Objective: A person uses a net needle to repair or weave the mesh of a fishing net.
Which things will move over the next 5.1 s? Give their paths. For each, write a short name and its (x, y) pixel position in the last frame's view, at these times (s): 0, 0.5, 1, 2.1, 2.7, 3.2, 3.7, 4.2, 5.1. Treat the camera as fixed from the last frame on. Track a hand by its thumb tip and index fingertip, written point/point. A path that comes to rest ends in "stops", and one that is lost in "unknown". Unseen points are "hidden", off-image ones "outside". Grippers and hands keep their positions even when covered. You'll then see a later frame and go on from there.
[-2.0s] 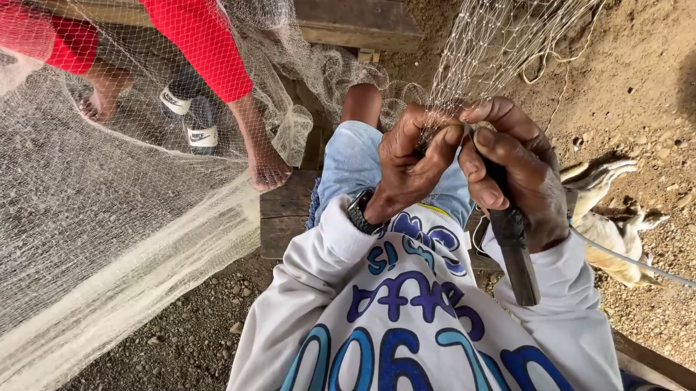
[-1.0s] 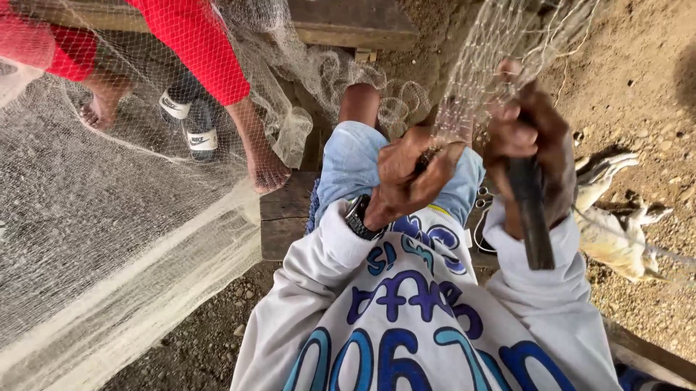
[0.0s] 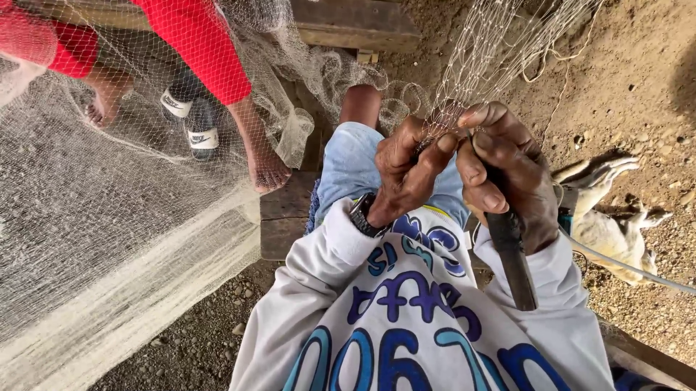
black-handled net knife: (502, 226) (507, 225) (503, 199) (501, 189) (476, 190) (466, 196) (453, 199) (454, 196) (449, 191)
white fishing net: (492, 54) (491, 58) (504, 55) (552, 13) (549, 8) (504, 64) (493, 58) (491, 50) (503, 56)
left hand: (445, 144)/(448, 144) (446, 168)/(450, 147) (466, 142)/(462, 142) (513, 50)/(534, 47) (496, 131)/(497, 102) (474, 141)/(480, 102) (437, 102)/(469, 99) (467, 91)/(482, 101) (467, 90)/(465, 119)
right hand: (482, 146)/(471, 127) (496, 138)/(479, 117) (524, 128)/(506, 119) (524, 145)/(526, 138) (494, 138)/(496, 149) (480, 152)/(487, 159) (474, 155)/(479, 162) (476, 156)/(479, 168) (463, 149)/(469, 160)

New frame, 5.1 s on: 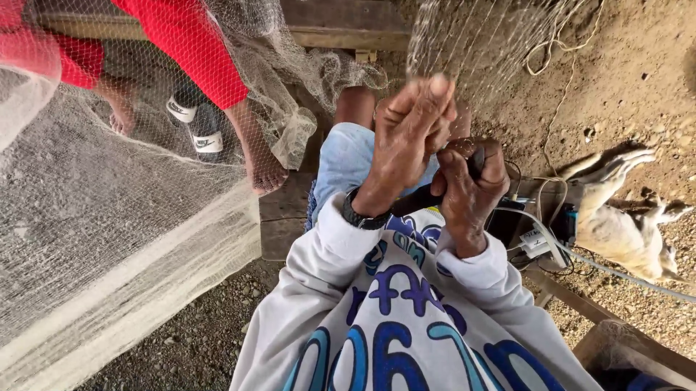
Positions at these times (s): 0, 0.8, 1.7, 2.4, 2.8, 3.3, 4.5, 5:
black-handled net knife: (435, 192) (478, 222) (482, 210) (484, 214) (496, 216) (512, 211) (504, 207) (497, 222)
white fishing net: (478, 54) (432, 45) (452, 50) (457, 54) (462, 57) (452, 56) (464, 60) (468, 55)
left hand: (440, 91)/(442, 120) (431, 116)/(426, 102) (446, 140)/(442, 115) (443, 141)/(455, 122) (448, 147)/(452, 122) (397, 150)/(446, 124) (405, 155)/(459, 139) (452, 147)/(453, 133)
right hand: (447, 149)/(454, 161) (511, 158)/(475, 171) (468, 140)/(452, 112) (476, 142)/(458, 114) (477, 136)/(462, 117) (498, 125)/(486, 108) (500, 119)/(493, 104) (475, 143)/(462, 129)

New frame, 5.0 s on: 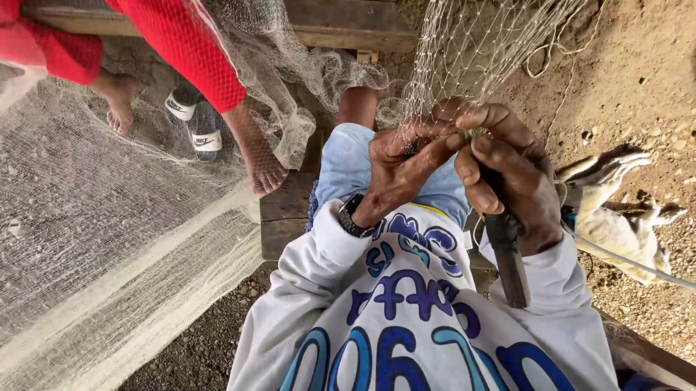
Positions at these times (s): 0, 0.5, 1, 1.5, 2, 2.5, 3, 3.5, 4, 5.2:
black-handled net knife: (500, 223) (499, 223) (503, 225) (526, 224) (498, 223) (501, 223) (512, 231) (495, 225) (492, 222) (502, 193)
left hand: (455, 147)/(457, 132) (453, 151)/(454, 133) (442, 142)/(455, 128) (410, 180)/(448, 133) (452, 143)/(455, 134) (453, 147)/(451, 134) (454, 147)/(449, 138) (443, 139)/(429, 124) (450, 137)/(440, 125) (440, 139)/(401, 180)
right hand: (479, 143)/(466, 129) (479, 143)/(467, 129) (486, 144)/(479, 129) (521, 138)/(511, 122) (477, 144)/(465, 132) (481, 144)/(469, 131) (498, 153)/(483, 126) (479, 146)/(465, 122) (476, 141)/(462, 126) (513, 109)/(499, 91)

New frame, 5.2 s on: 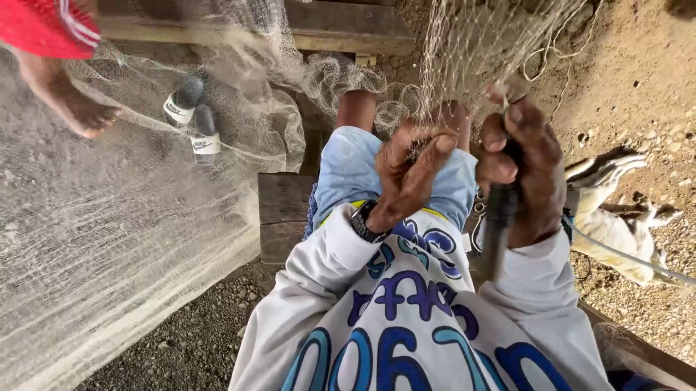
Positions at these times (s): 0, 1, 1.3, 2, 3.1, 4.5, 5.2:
black-handled net knife: (502, 195) (474, 190) (459, 192) (475, 208) (458, 270) (478, 225) (503, 219)
white fishing net: (478, 54) (523, 67) (481, 60) (478, 58) (437, 56) (467, 64) (471, 62)
left hand: (440, 142)/(403, 183) (504, 51)/(509, 66) (453, 105)/(429, 129) (382, 123)/(426, 115) (400, 136)/(405, 130) (389, 142)/(442, 137) (398, 149)/(449, 137)
right hand: (513, 113)/(499, 95) (496, 142)/(492, 152) (470, 147)/(472, 149) (491, 154)/(482, 145) (467, 221)/(453, 212) (466, 150)/(452, 131) (499, 131)/(492, 114)

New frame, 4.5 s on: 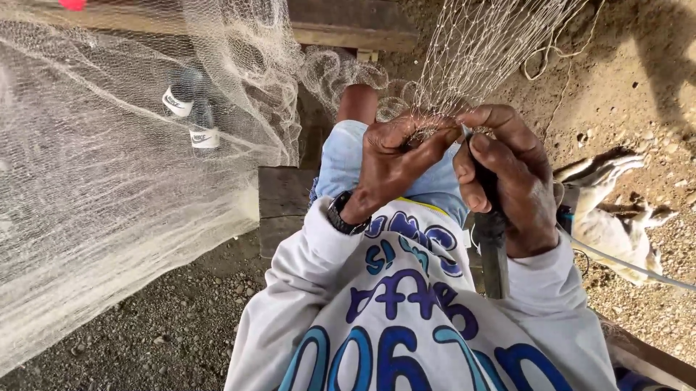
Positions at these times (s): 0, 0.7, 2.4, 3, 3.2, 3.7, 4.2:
black-handled net knife: (488, 217) (515, 211) (501, 222) (502, 222) (510, 204) (507, 228) (494, 221)
white fishing net: (478, 54) (481, 53) (492, 53) (490, 56) (493, 59) (470, 48) (482, 51)
left hand: (396, 135)/(449, 131) (406, 141)/(457, 130) (407, 137)/(464, 138) (457, 145)/(464, 128) (461, 145)/(459, 138) (426, 135)/(434, 128) (443, 137)/(428, 127)
right hand: (478, 141)/(463, 121) (513, 121)/(505, 103) (487, 142)/(471, 126) (488, 140)/(474, 125) (506, 115)/(501, 100) (498, 149)/(482, 125) (479, 142)/(463, 120)

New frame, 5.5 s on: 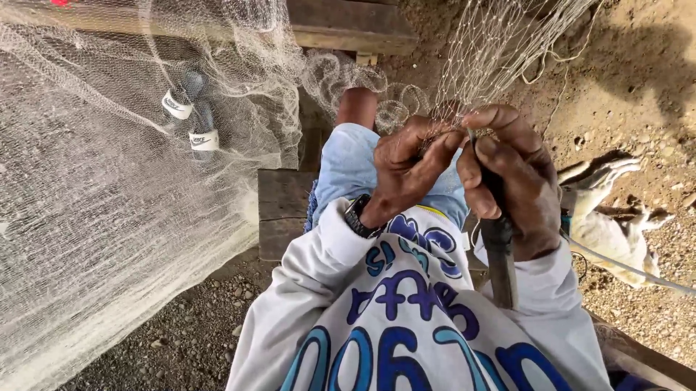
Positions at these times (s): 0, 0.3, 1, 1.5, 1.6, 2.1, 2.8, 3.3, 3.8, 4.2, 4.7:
black-handled net knife: (495, 224) (494, 223) (499, 222) (512, 213) (500, 209) (490, 182) (539, 173) (536, 168) (488, 154) (475, 159) (469, 139)
white fishing net: (492, 54) (494, 55) (492, 57) (490, 55) (484, 57) (514, 51) (570, 56) (571, 57) (471, 61) (487, 61) (437, 82)
left hand: (451, 143)/(452, 136) (454, 144)/(453, 135) (455, 142)/(453, 131) (451, 140)/(445, 133) (450, 134)/(443, 131) (448, 125)/(462, 130) (412, 102)/(431, 95) (538, 43)/(499, 78) (390, 102)/(399, 116) (399, 45)/(416, 57) (352, 127)/(339, 149)
right hand: (484, 141)/(468, 126) (483, 142)/(470, 127) (488, 141)/(475, 126) (521, 131)/(514, 107) (511, 134)/(499, 106) (467, 138)/(478, 124) (583, 107)/(588, 108) (573, 118)/(569, 126) (502, 108)/(504, 108) (497, 119)/(497, 120) (492, 86)/(490, 86)

